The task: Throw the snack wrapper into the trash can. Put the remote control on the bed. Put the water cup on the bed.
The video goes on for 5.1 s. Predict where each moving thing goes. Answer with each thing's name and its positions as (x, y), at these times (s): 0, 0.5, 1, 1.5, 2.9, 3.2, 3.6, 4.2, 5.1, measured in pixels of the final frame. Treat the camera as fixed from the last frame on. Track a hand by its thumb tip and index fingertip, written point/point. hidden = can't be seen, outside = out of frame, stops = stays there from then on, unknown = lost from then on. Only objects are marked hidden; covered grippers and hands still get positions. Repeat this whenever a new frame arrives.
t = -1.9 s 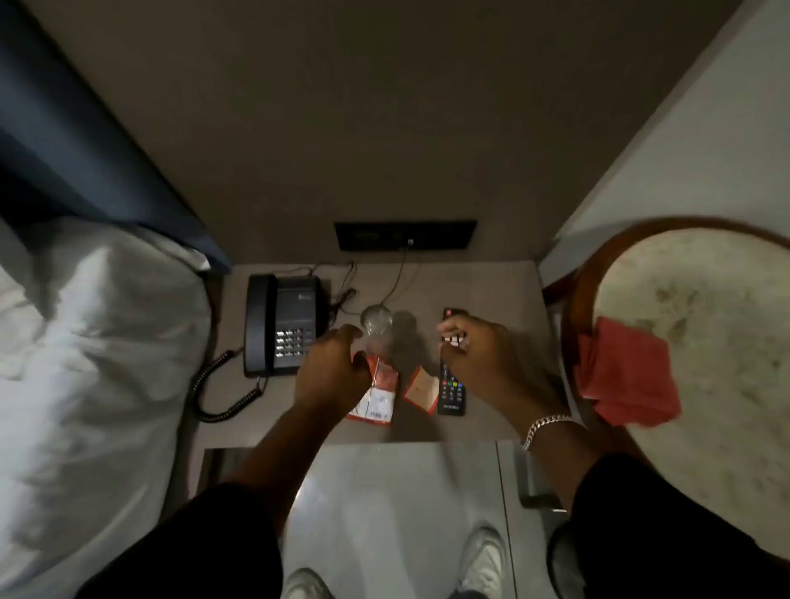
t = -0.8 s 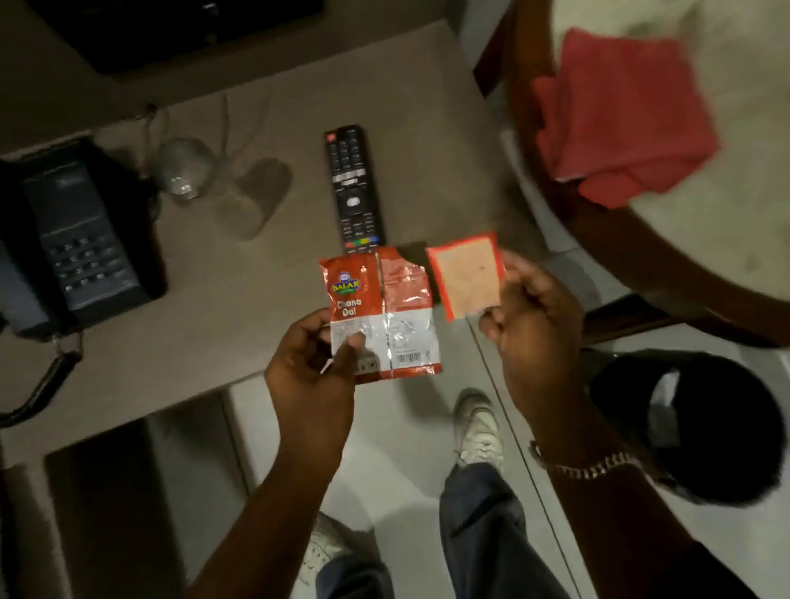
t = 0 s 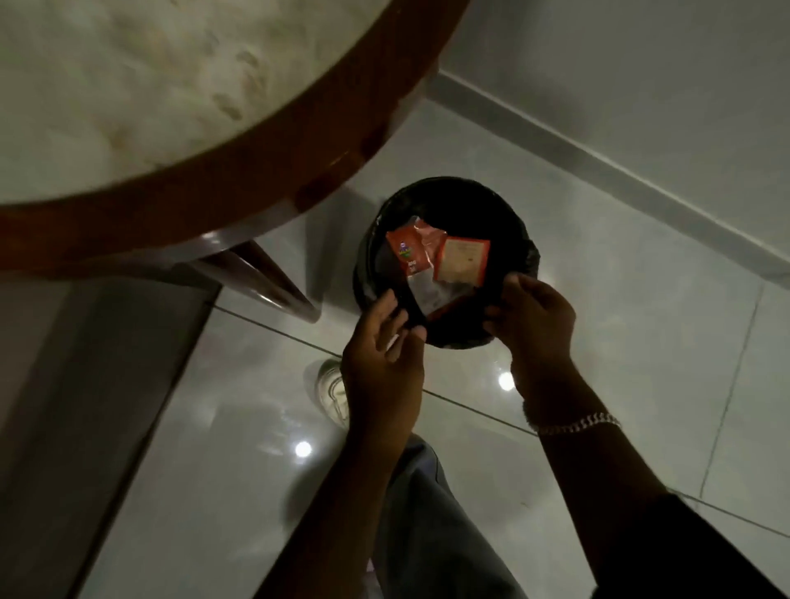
left hand: (414, 328)/(392, 297) outside outside unknown
right hand: (504, 284)/(497, 285) (82, 389)/(64, 389) outside unknown

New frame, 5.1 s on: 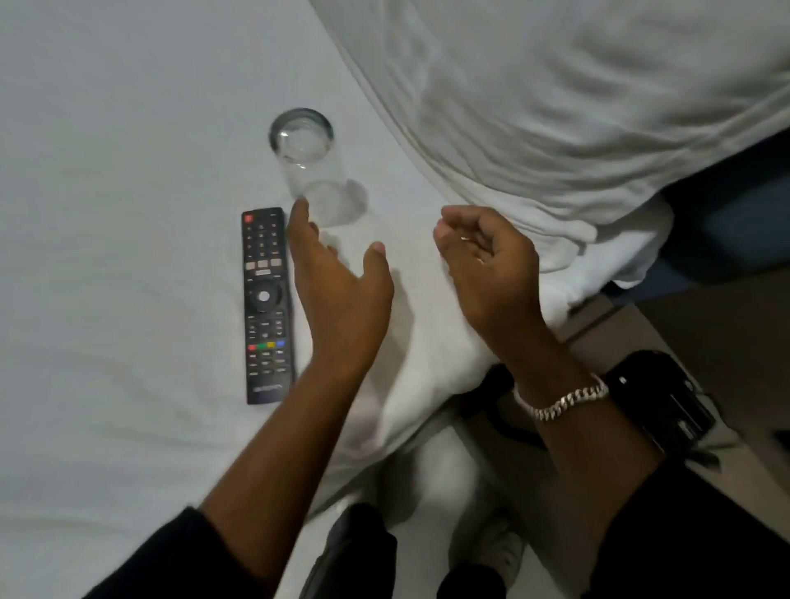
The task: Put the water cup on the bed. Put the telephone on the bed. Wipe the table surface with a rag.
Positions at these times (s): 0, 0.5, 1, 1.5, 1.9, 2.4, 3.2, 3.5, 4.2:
black corded telephone: (654, 401) (658, 429) (637, 428) (591, 352) (412, 251) (444, 297) hidden hidden hidden
left hand: (374, 247)/(310, 200) (639, 453)/(636, 413) (618, 441)/(595, 399) (527, 391)/(490, 313) (361, 273)/(338, 220) (561, 405)/(567, 346) outside outside outside/(778, 560)
right hand: (442, 226)/(444, 216) (687, 455)/(698, 441) (659, 471)/(681, 452) (618, 411)/(667, 363) (447, 297)/(478, 263) (600, 411)/(610, 391) outside outside outside

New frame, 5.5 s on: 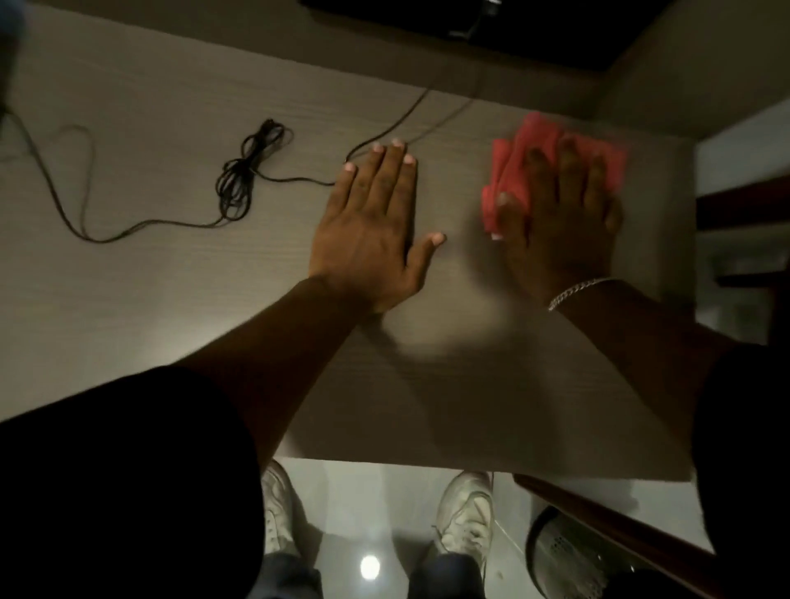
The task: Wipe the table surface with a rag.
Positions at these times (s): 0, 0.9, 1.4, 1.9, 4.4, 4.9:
red cleaning rag: (549, 173) (132, 105) (115, 96) (266, 262) (347, 347) (343, 336)
left hand: (421, 226)/(384, 151) (78, 169)/(19, 89) (108, 86)/(48, 43) (267, 289)/(228, 228) (333, 391)/(333, 324) (322, 398)/(324, 323)
right hand: (496, 203)/(523, 153) (101, 108)/(93, 46) (258, 151)/(265, 96) (278, 139)/(273, 106) unknown

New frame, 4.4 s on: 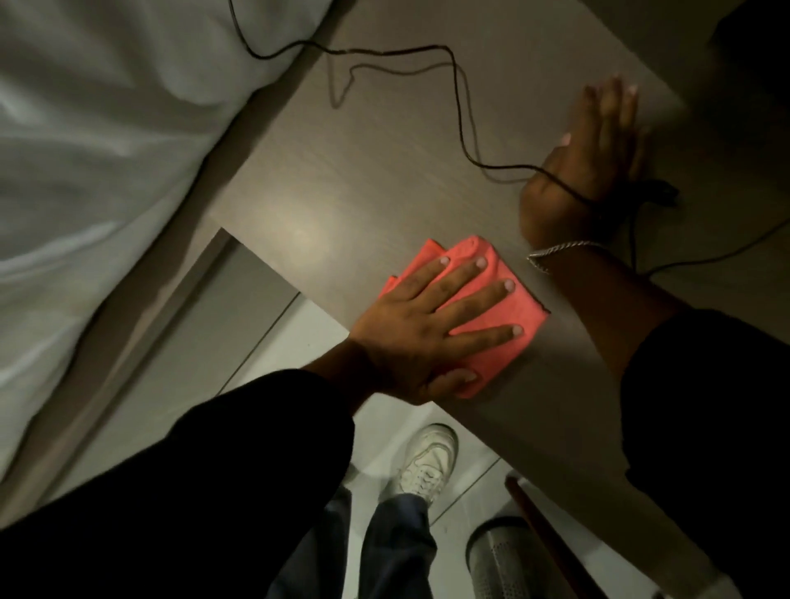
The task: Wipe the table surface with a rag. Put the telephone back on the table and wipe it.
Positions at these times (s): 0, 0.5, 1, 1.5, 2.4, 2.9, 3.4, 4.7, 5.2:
black corded telephone: hidden hidden outside outside (340, 114) (467, 92) (449, 93) stops
red cleaning rag: (469, 315) (475, 307) hidden hidden (440, 333) (440, 333) (492, 275) (411, 49) (312, 194)
left hand: (477, 366)/(509, 317) (469, 367)/(507, 316) outside outside (224, 112)/(214, 34) (387, 103)/(386, 37) (368, 184)/(339, 92) (358, 181)/(342, 112) (302, 220)/(287, 108)

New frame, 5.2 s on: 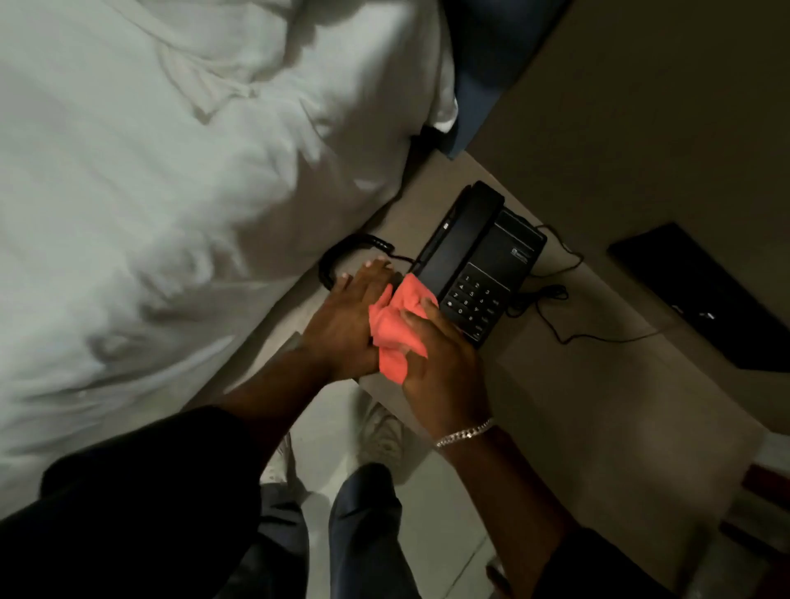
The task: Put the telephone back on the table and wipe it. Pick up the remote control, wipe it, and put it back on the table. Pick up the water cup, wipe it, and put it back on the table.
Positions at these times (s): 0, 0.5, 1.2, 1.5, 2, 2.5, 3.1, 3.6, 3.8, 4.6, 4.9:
black remote control: outside outside outside (201, 263) (576, 367) (644, 479) (632, 464) (653, 440) stops
clear drinking glass: outside outside outside outside outside outside outside outside outside outside (246, 148)
red cleaning rag: (402, 324) (40, 230) outside (268, 446) (592, 423) (695, 567) (675, 548) (507, 372) (342, 275) outside (268, 143)
left hand: (411, 344)/(391, 271) outside outside (167, 268)/(205, 241) (572, 375)/(622, 384) (663, 485)/(660, 484) (642, 464)/(624, 459) (493, 324)/(522, 340) (260, 203)/(310, 215) outside (168, 15)/(275, 64)
right hand: (400, 348)/(400, 306) (51, 278)/outside outside (239, 496)/(183, 426) (676, 534)/(620, 434) outside/(738, 580) outside/(721, 550) (481, 428)/(516, 329) (280, 291)/(286, 219) outside (169, 80)/outside

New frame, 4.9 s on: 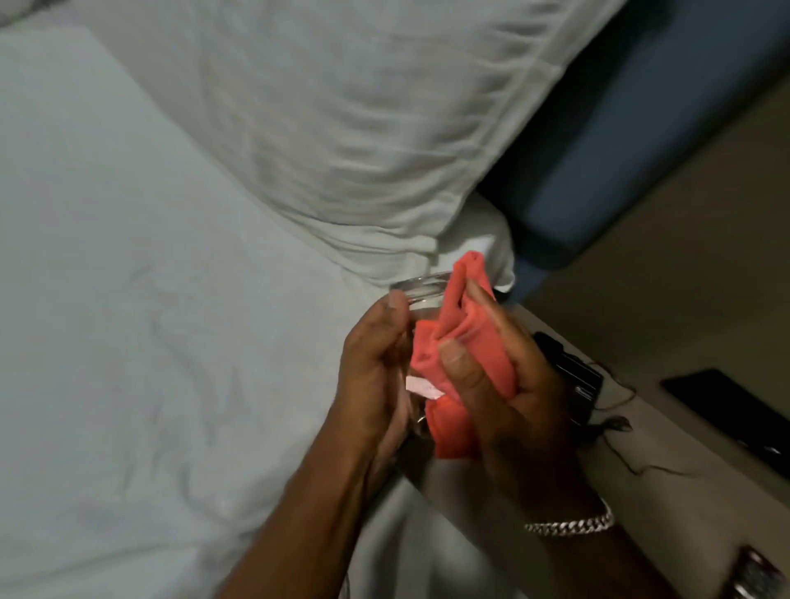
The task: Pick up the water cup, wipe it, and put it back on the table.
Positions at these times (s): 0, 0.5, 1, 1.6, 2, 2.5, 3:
clear drinking glass: (422, 346) (686, 493) outside (692, 528) (677, 520) stops
red cleaning rag: (459, 356) outside outside outside outside outside outside
left hand: (414, 295)/(445, 299) (724, 428)/(727, 454) outside (726, 563)/(687, 504) (711, 563)/(674, 490) outside outside
right hand: (442, 345)/(462, 275) outside outside outside outside outside outside

